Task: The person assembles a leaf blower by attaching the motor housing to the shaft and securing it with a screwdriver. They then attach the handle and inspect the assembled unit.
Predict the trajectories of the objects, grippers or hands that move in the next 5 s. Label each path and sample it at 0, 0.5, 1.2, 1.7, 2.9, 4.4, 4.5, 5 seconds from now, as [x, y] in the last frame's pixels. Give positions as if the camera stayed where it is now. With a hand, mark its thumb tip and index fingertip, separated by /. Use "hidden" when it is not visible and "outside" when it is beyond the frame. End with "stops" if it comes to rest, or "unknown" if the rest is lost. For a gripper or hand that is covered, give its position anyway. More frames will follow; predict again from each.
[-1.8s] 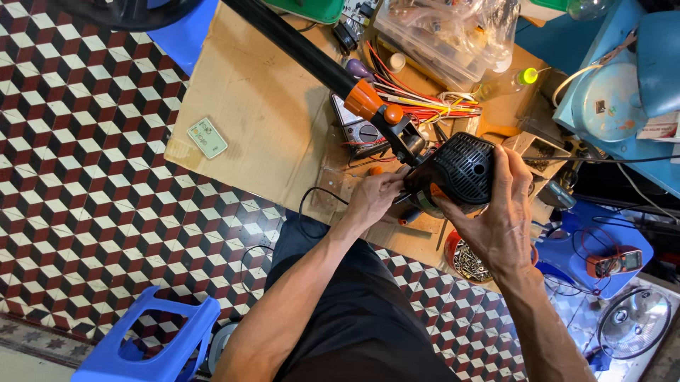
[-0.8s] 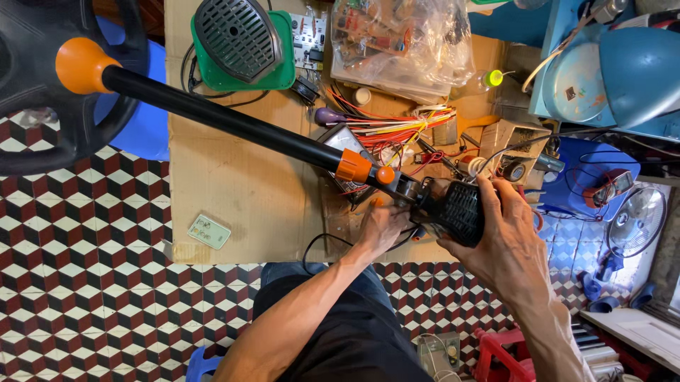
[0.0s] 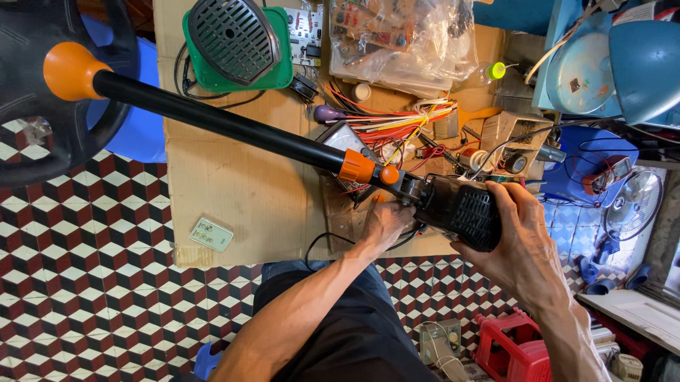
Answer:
black and orange stand fan with motor housing: [463, 212] [461, 211] [460, 206] [454, 204] [456, 204] [464, 204] [468, 214] [524, 252]
left hand: [414, 209]/[413, 219] [412, 210]/[412, 222] [410, 212]/[414, 213] [415, 231]/[414, 229] [417, 228]/[422, 211] [403, 238]/[390, 231] [411, 225]/[403, 214] [506, 276]/[551, 217]
right hand: [455, 250]/[494, 180] [456, 248]/[490, 177] [456, 243]/[488, 174] [454, 244]/[483, 175] [444, 225]/[501, 165] [446, 226]/[494, 173] [445, 230]/[499, 178] [505, 286]/[500, 274]

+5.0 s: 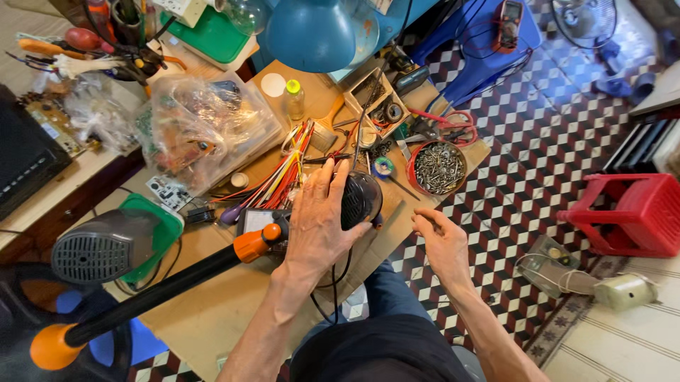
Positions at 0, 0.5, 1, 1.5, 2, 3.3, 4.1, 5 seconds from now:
black and orange stand fan with motor housing: [356, 202] [361, 198] [361, 181] [364, 181] [360, 180] [349, 172] [365, 163] [346, 169]
left hand: [369, 228]/[341, 162] [393, 217]/[362, 152] [404, 193]/[371, 135] [410, 192]/[373, 138] [412, 180]/[356, 137] [387, 164]/[321, 151] [354, 137]/[336, 131] [388, 91]/[382, 77]
right hand: [416, 219]/[414, 210] [400, 188]/[391, 187] [392, 171]/[389, 175] [403, 167]/[397, 173] [404, 162]/[392, 167] [394, 159]/[384, 157] [445, 91]/[450, 66] outside

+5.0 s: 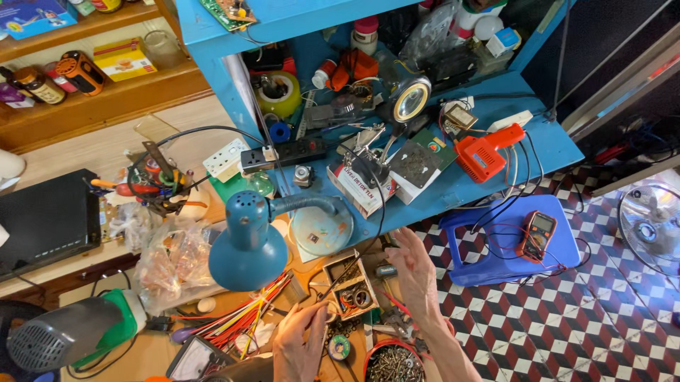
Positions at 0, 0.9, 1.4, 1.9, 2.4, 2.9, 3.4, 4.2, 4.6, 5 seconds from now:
left hand: [319, 313]/[321, 297] [320, 319]/[315, 296] outside/[199, 375] outside outside/[136, 375] outside outside outside outside outside
right hand: [392, 251]/[401, 226] [414, 188]/[417, 178] [400, 260]/[406, 252] outside/[314, 363] outside outside outside outside outside outside

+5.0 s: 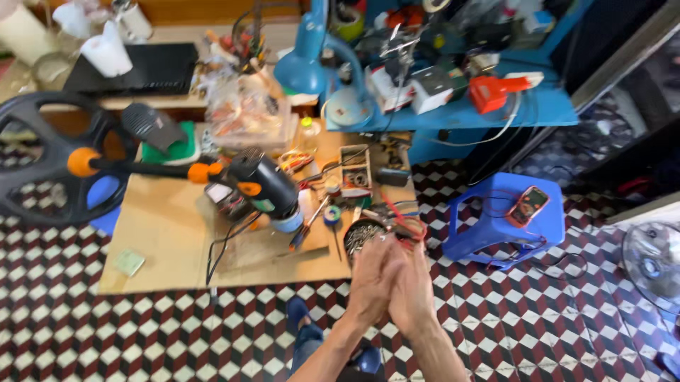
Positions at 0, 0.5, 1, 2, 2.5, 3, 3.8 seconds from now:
blue desk lamp: [304, 62] [304, 62] [304, 62] [304, 62] [304, 62] [288, 63] outside
left hand: [398, 262]/[391, 238] [429, 225]/[434, 220] [378, 197]/[386, 205] [371, 174]/[376, 179] [361, 161]/[367, 167] [331, 168]/[340, 173] [218, 179]/[226, 178]
right hand: [423, 248]/[390, 237] [453, 227]/[441, 222] [456, 194]/[440, 200] [445, 100]/[450, 91] [383, 83]/[383, 79] [311, 53]/[310, 32] outside

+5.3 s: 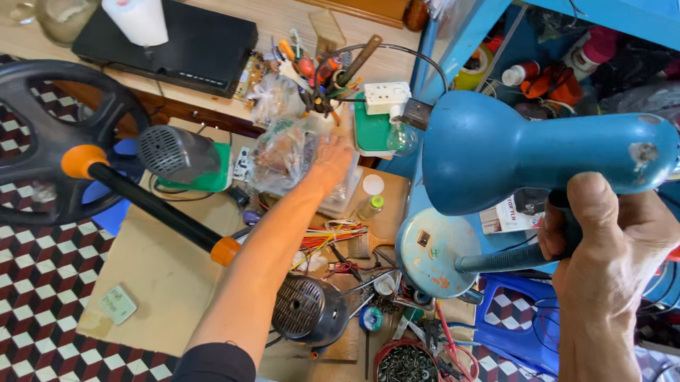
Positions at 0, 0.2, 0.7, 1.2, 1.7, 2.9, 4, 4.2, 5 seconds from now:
black and orange stand fan with motor housing: [308, 311] [308, 311] [308, 311] [308, 311] [308, 311] [308, 311] [308, 311] [308, 311] [335, 372]
blue desk lamp: [515, 154] [507, 146] [472, 158] [468, 168] [451, 182] [474, 274] stops
black headlamp with gold rim: hidden [339, 166] [361, 155] [248, 271] [209, 361] outside outside outside outside
clear plastic bag of circuit boards: [289, 154] [283, 155] [311, 220] stops
left hand: [341, 166]/[348, 151] [330, 165]/[338, 152] [364, 169]/[349, 145] [258, 276]/[244, 252] [227, 374]/[207, 334] outside/[254, 381] outside outside/[246, 364] outside/[328, 340]
right hand: [584, 175]/[566, 185] [556, 165]/[550, 175] [507, 165]/[513, 166] [503, 167]/[515, 167] [480, 211]/[480, 194] outside outside outside outside

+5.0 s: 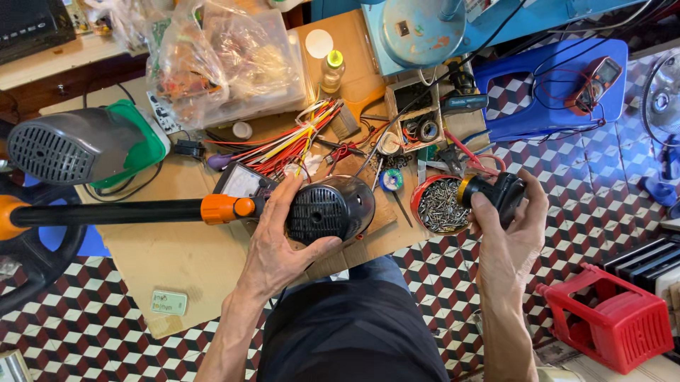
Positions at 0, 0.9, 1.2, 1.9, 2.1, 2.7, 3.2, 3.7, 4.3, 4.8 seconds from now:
black and orange stand fan with motor housing: [329, 212] [327, 214] [331, 208] [326, 206] [324, 207] [321, 205] [316, 201] [312, 201] [292, 208] [292, 208]
black headlamp with gold rim: [493, 195] [406, 199] [346, 214] [362, 223] [397, 202] [402, 198] [404, 201] [411, 207] [356, 226] [333, 252]
left hand: [337, 243]/[297, 175] [346, 250]/[293, 181] [352, 239]/[295, 175] [349, 238]/[293, 173] [350, 235]/[296, 174] [348, 234]/[294, 173] [347, 231]/[291, 170] [341, 230]/[288, 169] [334, 266]/[317, 196] [329, 295]/[317, 234]
right hand: [480, 198]/[522, 174] [390, 215]/[430, 149] [332, 235]/[345, 159] [348, 238]/[392, 185] [420, 196]/[419, 190] [434, 196]/[420, 192] [435, 205]/[427, 202] [440, 210]/[427, 197] [397, 225]/[377, 183] [361, 265]/[361, 206]

